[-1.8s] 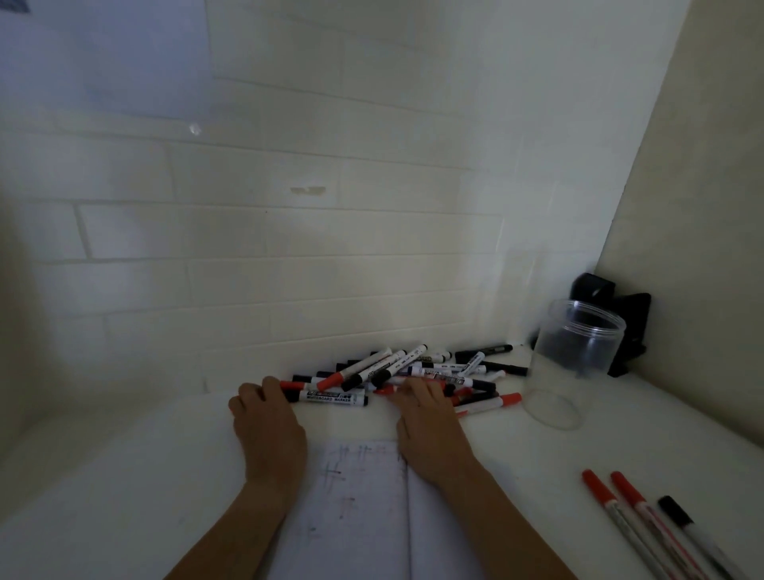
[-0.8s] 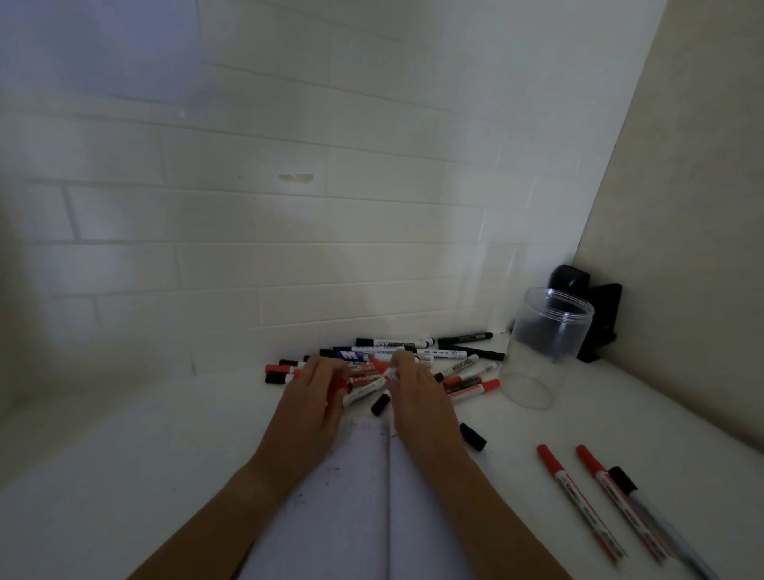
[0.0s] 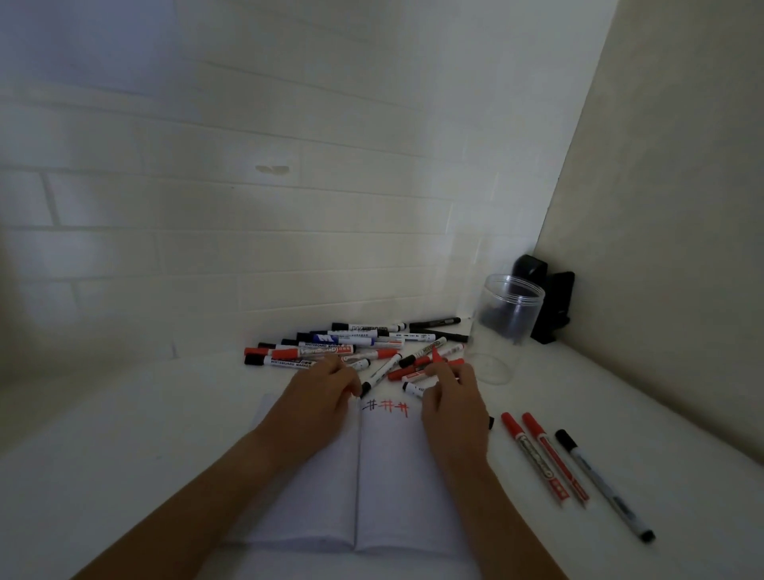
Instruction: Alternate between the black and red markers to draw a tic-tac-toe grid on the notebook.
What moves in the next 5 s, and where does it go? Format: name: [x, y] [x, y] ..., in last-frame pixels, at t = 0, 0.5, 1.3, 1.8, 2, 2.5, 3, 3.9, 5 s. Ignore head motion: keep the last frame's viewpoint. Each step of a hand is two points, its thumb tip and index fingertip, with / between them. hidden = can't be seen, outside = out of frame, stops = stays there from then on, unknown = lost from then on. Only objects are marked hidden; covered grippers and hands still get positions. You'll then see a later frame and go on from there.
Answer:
red-capped marker: [439, 362] [434, 386] [465, 394] [459, 400] [462, 400] [465, 398] [461, 398] [418, 407] [382, 417]
left hand: [344, 386]/[358, 389] [377, 420]/[374, 414] [383, 435]/[372, 412] [383, 435]/[371, 411] [382, 434]/[371, 411] [383, 435]/[372, 411] [384, 434]/[372, 411] [357, 406]/[360, 362] [378, 418]/[382, 393]
right hand: [435, 390]/[428, 370] [447, 385]/[428, 356] [427, 382]/[432, 400] [422, 390]/[433, 409] [432, 395]/[438, 414] [439, 397]/[439, 416] [434, 394]/[438, 410] [397, 390]/[385, 391] [380, 408]/[376, 407]

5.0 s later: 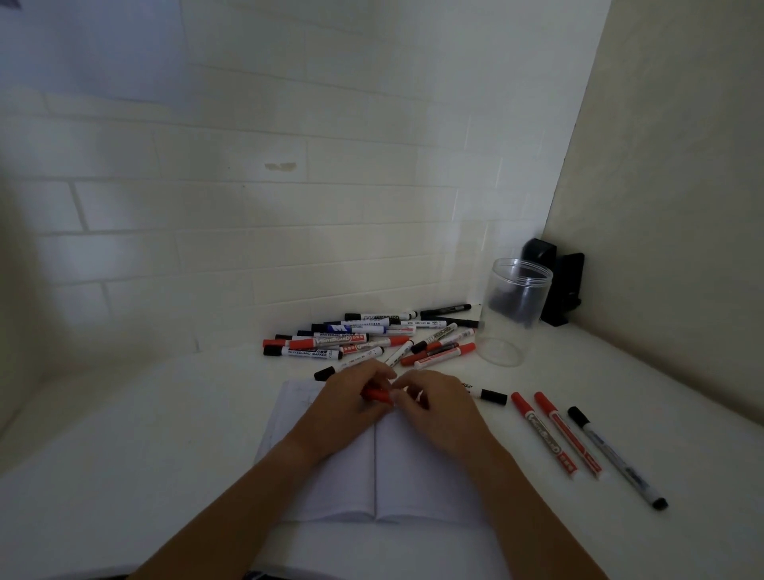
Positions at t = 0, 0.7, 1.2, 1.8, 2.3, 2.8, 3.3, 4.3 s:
red-capped marker: [396, 396] [426, 405] [451, 416] [480, 424] [586, 475] [558, 450] stops
black-capped white marker: [466, 389] [466, 389] [466, 389] [466, 389] [466, 389] [433, 360] [407, 387] [406, 411]
left hand: [392, 400]/[395, 376] [363, 390]/[375, 386] [362, 390]/[375, 391] [373, 388]/[379, 387] [376, 405]/[381, 392] [390, 421]/[382, 387] [372, 397]/[375, 392] [375, 395]/[371, 411]
right hand: [394, 390]/[391, 389] [368, 389]/[408, 416] [397, 379]/[418, 407] [461, 410]/[462, 390] [505, 413]/[502, 398] [447, 376]/[447, 366] [406, 379]/[414, 368] [375, 407]/[380, 403]

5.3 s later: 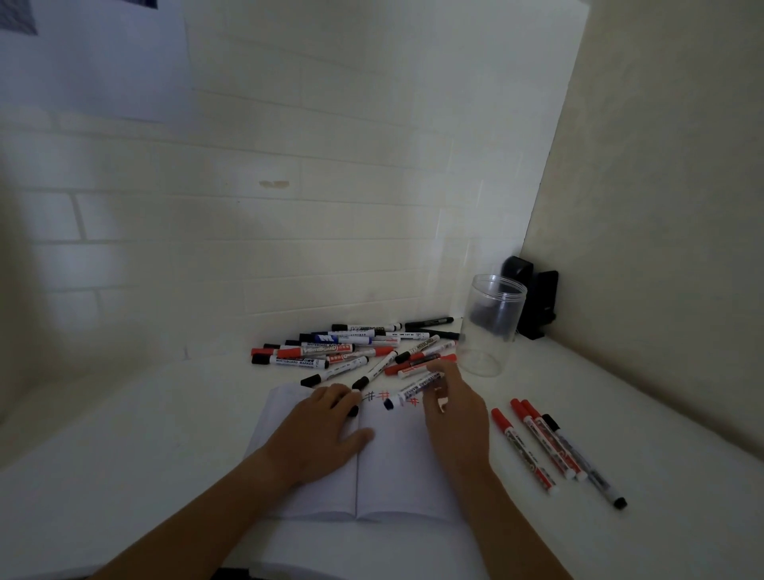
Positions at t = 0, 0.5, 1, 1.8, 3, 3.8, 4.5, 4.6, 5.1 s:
black-capped white marker: [415, 389] [461, 378] [463, 392] [460, 392] [468, 392] [409, 415] [393, 412] [384, 418] [398, 427]
left hand: [370, 429]/[363, 393] [369, 431]/[362, 387] [370, 433]/[361, 389] [373, 433]/[361, 392] [371, 431]/[360, 391] [347, 411]/[362, 397] [346, 408]/[369, 394] [343, 408]/[366, 392] [358, 419]/[360, 383]
right hand: [432, 390]/[427, 368] [440, 379]/[438, 387] [442, 393]/[443, 403] [439, 395]/[446, 408] [446, 394]/[456, 406] [394, 410]/[389, 408] [403, 406]/[385, 399] [400, 418]/[385, 406] [374, 415]/[376, 418]

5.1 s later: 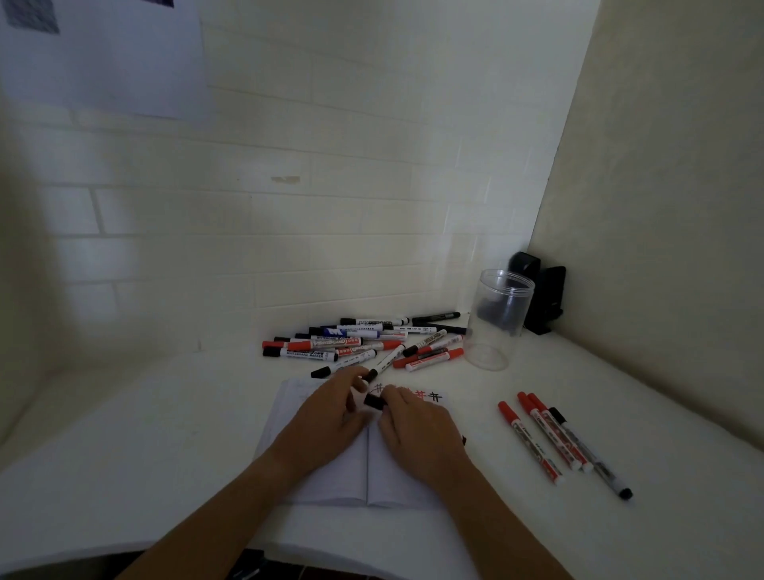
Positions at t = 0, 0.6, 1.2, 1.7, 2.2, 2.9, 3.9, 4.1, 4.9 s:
black-capped white marker: [408, 417] [448, 429] [489, 429] [532, 451] [517, 433] stops
black-capped white marker: [384, 364] [384, 364] [384, 364] [384, 364] [379, 366] [391, 389] [404, 400] [396, 405] [401, 392]
left hand: [368, 410]/[370, 375] [365, 408]/[373, 399] [372, 414]/[375, 401] [381, 423]/[371, 387] [347, 392]/[346, 390] [360, 389]/[363, 380] [364, 391]/[368, 392] [361, 392]/[369, 386] [358, 385]/[354, 392]
right hand: [384, 406]/[386, 409] [393, 401]/[422, 429] [468, 400]/[473, 394] [490, 411]/[492, 401] [387, 372]/[377, 360] [375, 394]/[368, 384] [375, 398]/[378, 392] [376, 402]/[377, 396] [393, 389]/[397, 371]

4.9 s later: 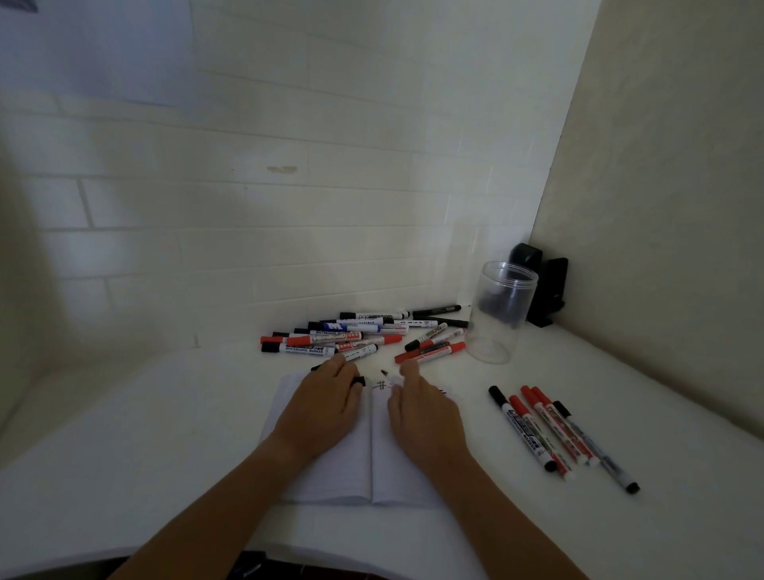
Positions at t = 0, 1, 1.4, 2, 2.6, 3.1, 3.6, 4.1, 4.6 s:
black-capped white marker: [403, 387] [412, 368] [425, 360] [426, 369] [425, 371] [428, 369] [425, 369] [431, 366] [402, 375]
left hand: [360, 381]/[356, 388] [360, 394]/[363, 384] [384, 418]/[365, 370] [382, 417]/[365, 370] [385, 419]/[366, 371] [384, 418]/[366, 369] [384, 418]/[366, 371] [354, 394]/[363, 369] [361, 395]/[377, 376]
right hand: [396, 385]/[399, 366] [402, 362]/[403, 360] [406, 361]/[396, 364] [404, 373]/[409, 397] [404, 377]/[410, 398] [405, 374]/[411, 397] [405, 373]/[407, 397] [406, 373]/[404, 389] [389, 375]/[382, 381]

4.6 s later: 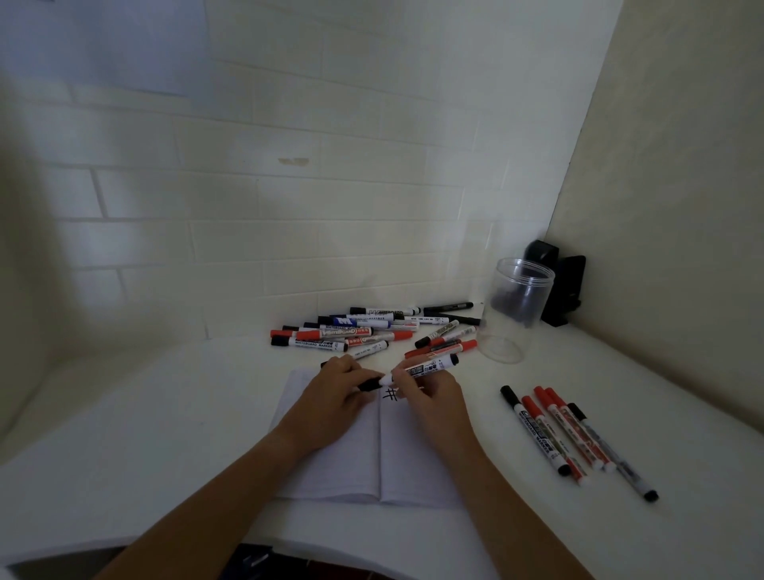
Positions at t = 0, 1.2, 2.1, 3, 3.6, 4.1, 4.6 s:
black-capped white marker: [412, 372] [397, 388] [435, 407] [546, 446] [521, 424] stops
black-capped white marker: [356, 354] [356, 354] [356, 354] [355, 356] [399, 366] [400, 380] [398, 389]
left hand: [370, 391]/[386, 373] [363, 389]/[373, 361] [365, 391]/[378, 387] [332, 356]/[324, 354] [364, 363]/[370, 363] [371, 370]/[378, 377] [365, 376]/[372, 381]
right hand: [398, 372]/[391, 378] [387, 391]/[378, 384] [390, 377]/[412, 400] [496, 419]/[489, 409] [419, 379]/[417, 364] [382, 378]/[386, 385] [378, 386]/[380, 383]

